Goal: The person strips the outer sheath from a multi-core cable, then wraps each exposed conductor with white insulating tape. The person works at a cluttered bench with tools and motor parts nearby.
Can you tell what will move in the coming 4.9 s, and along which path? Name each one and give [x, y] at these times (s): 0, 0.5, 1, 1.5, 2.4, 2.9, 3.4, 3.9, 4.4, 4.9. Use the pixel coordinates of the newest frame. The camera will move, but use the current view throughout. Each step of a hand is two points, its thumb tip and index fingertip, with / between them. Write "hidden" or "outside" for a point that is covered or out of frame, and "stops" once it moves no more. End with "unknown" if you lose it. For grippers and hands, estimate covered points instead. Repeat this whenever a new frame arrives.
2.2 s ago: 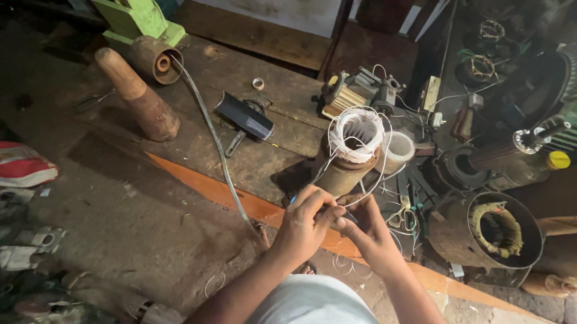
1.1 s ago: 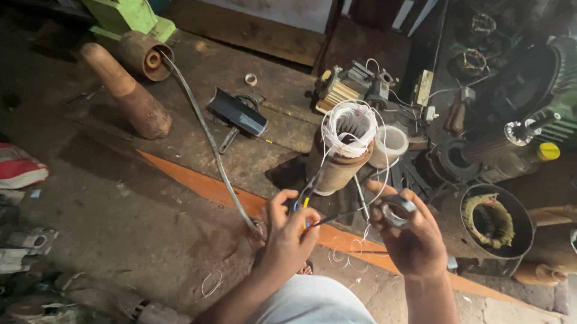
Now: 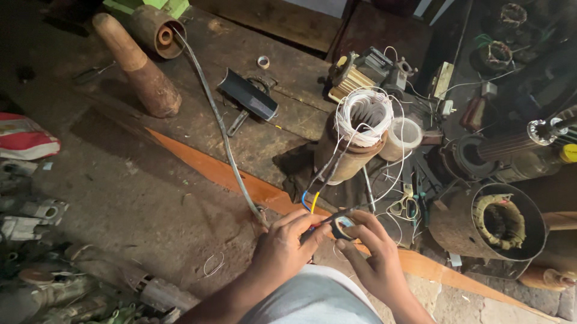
black electrical tape roll: [343, 228] [352, 226] [336, 222] [342, 213] [332, 196] [335, 197] [334, 198] [332, 198] [328, 194] [349, 228]
grey multi-core cable with coloured wires: [312, 203] [310, 204] [313, 199] [321, 198] [319, 191] [317, 190] [317, 189] [319, 189] [318, 180] [316, 187]
left hand: [327, 227]/[321, 220] [318, 226]/[324, 217] [320, 220]/[325, 206] [328, 230]/[330, 222] [331, 211]/[318, 213] [333, 213]/[321, 213] [326, 216]/[327, 206] [333, 210]/[325, 207] [334, 208]/[328, 204] [332, 219]/[331, 203]
right hand: [338, 244]/[345, 231] [353, 240]/[354, 234] [336, 238]/[334, 230] [344, 231]/[357, 214] [341, 230]/[349, 223] [362, 229]/[370, 219] [364, 229]/[377, 222] [342, 225]/[353, 215] [366, 230]/[377, 224] [366, 234]/[376, 223]

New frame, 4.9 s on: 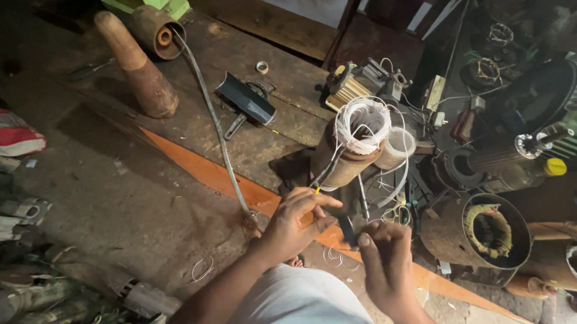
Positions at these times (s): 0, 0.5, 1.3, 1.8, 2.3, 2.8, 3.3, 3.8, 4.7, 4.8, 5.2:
black electrical tape roll: [348, 231] [335, 200] [332, 198] [273, 206] [352, 228] [281, 193] [320, 221] [334, 200] [348, 219] [336, 202] [351, 215]
grey multi-core cable with coloured wires: [317, 190] [314, 193] [313, 184] [286, 190] [282, 189] [304, 181] [315, 195] [297, 197] [306, 186] stops
left hand: [333, 222]/[332, 205] [334, 211]/[331, 203] [335, 212]/[332, 203] [286, 209]/[287, 196] [284, 196]/[279, 191] [278, 195]/[275, 187] [310, 225]/[319, 213] [329, 219]/[322, 215] [325, 222]/[325, 212] [328, 221]/[322, 214] [327, 214]/[321, 210]
right hand: [365, 237]/[375, 227] [349, 224]/[357, 217] [348, 227]/[356, 222] [344, 236]/[348, 225] [344, 254]/[357, 235] [371, 242]/[378, 242] [359, 229]/[364, 221] [341, 226]/[346, 212] [377, 220]/[383, 219] [375, 222]/[377, 213] [361, 217]/[366, 213]

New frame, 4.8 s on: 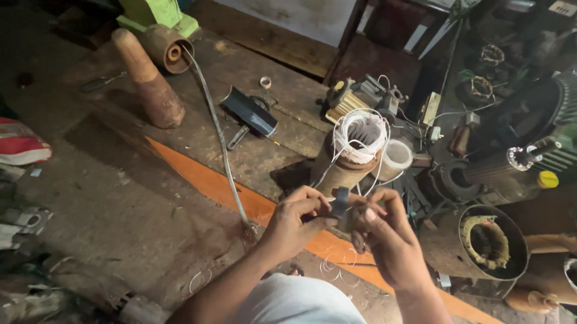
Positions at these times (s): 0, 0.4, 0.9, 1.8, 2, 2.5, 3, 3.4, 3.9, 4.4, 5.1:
black electrical tape roll: [341, 202] [355, 216] [339, 200] [346, 221] [326, 196] [341, 223] [338, 195] [348, 240] [366, 318] hidden hidden
grey multi-core cable with coloured wires: [316, 186] [316, 188] [317, 188] [312, 188] [314, 185] [309, 187] [320, 184] [316, 184] [313, 182] [309, 189] [298, 197]
motor stator with white windings: [352, 155] [352, 155] [352, 155] [352, 155] [352, 155] [352, 155] [352, 155] [352, 155] [352, 155] [352, 155] [342, 140]
left hand: [334, 219]/[328, 213] [333, 211]/[328, 208] [343, 207]/[330, 215] [323, 217]/[328, 211] [322, 211]/[319, 214] [319, 213]/[322, 205] [336, 199]/[324, 205] [344, 207]/[330, 205] [330, 197]/[326, 207] [331, 213]/[330, 206] [323, 133]/[326, 115]
right hand: [378, 221]/[380, 212] [365, 218]/[369, 213] [348, 227]/[359, 221] [367, 215]/[372, 210] [354, 213]/[357, 207] [350, 217]/[339, 217] [336, 221]/[340, 206] [340, 225]/[336, 207] [376, 317]/[357, 311] [378, 219]/[375, 200] [375, 128]/[359, 122]

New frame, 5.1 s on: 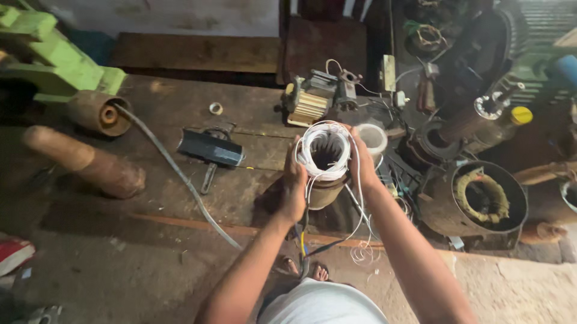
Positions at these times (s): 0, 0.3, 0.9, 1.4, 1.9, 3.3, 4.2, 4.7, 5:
grey multi-core cable with coloured wires: [302, 243] [302, 243] [291, 257] [294, 266] [271, 279] [251, 249] [246, 262] [257, 253] [258, 252]
left hand: [300, 168]/[297, 142] [293, 164]/[298, 139] [323, 274]/[310, 242] [302, 273]/[287, 263] [252, 279]/[273, 275] [248, 259]/[234, 253] [248, 274]/[246, 266] [253, 268]/[258, 269] [244, 259]/[259, 272]
right hand: [352, 134]/[333, 131] [363, 137]/[343, 129] [356, 182]/[360, 169] [346, 190]/[353, 173] [306, 252]/[288, 237] [292, 230]/[278, 216] [283, 239]/[274, 229] [286, 230]/[271, 222] [291, 232]/[271, 227]

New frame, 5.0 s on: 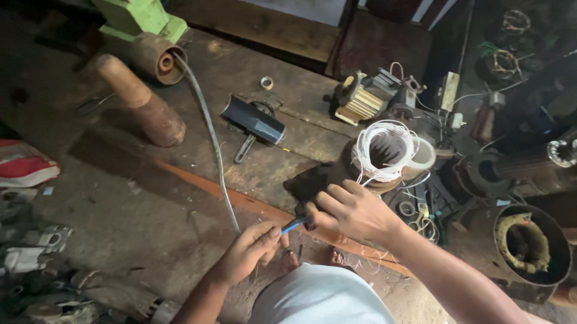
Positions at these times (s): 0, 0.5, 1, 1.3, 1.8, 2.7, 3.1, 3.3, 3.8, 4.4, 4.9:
black electrical tape roll: [407, 209] [407, 209] [402, 205] [400, 204] [309, 263] [273, 262] [285, 282] [278, 299] [285, 255] [275, 257] [284, 262]
grey multi-core cable with coloured wires: [290, 226] [296, 220] [289, 230] [286, 236] [284, 252] [286, 258] [283, 259] [288, 260] [296, 250] [300, 249] [299, 264]
left hand: [276, 229]/[286, 245] [279, 239]/[284, 230] [278, 244]/[290, 242] [280, 261]/[272, 247] [299, 276]/[292, 262] [271, 283]/[253, 255] [271, 276]/[266, 265] [271, 282]/[267, 274] [282, 269]/[276, 265] [287, 253]/[286, 270] [292, 277]/[289, 275]
right hand: [328, 216]/[312, 205] [308, 193]/[337, 193] [381, 217]/[384, 211] [397, 214]/[398, 208] [314, 275]/[319, 264] [288, 271]/[285, 257] [299, 290]/[301, 281] [300, 313]/[291, 294] [306, 262]/[296, 244] [309, 266]/[314, 257] [305, 265]/[305, 253]

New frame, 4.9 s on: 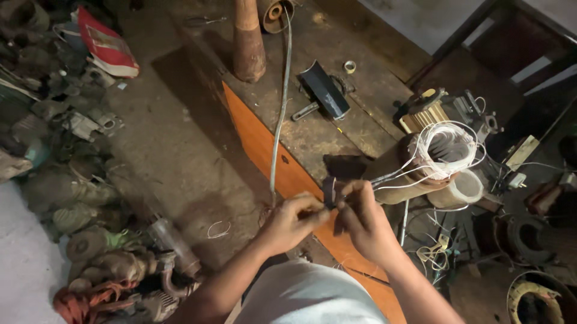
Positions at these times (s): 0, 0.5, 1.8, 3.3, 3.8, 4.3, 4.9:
black electrical tape roll: [330, 192] [329, 187] [321, 198] [321, 172] [324, 177] [333, 197] [326, 171]
grey multi-core cable with coloured wires: [336, 206] [327, 193] [332, 191] [328, 187] [330, 188] [340, 191] [332, 185]
left hand: [325, 213]/[320, 214] [320, 197]/[316, 181] [324, 206]/[316, 191] [322, 180]/[316, 187] [324, 191]/[318, 182] [328, 194]/[330, 182] [329, 175]/[319, 176]
right hand: [341, 209]/[347, 198] [358, 198]/[347, 181] [356, 194]/[345, 173] [352, 193]/[339, 177] [347, 193]/[342, 178] [343, 193]/[343, 179] [350, 192]/[349, 179]

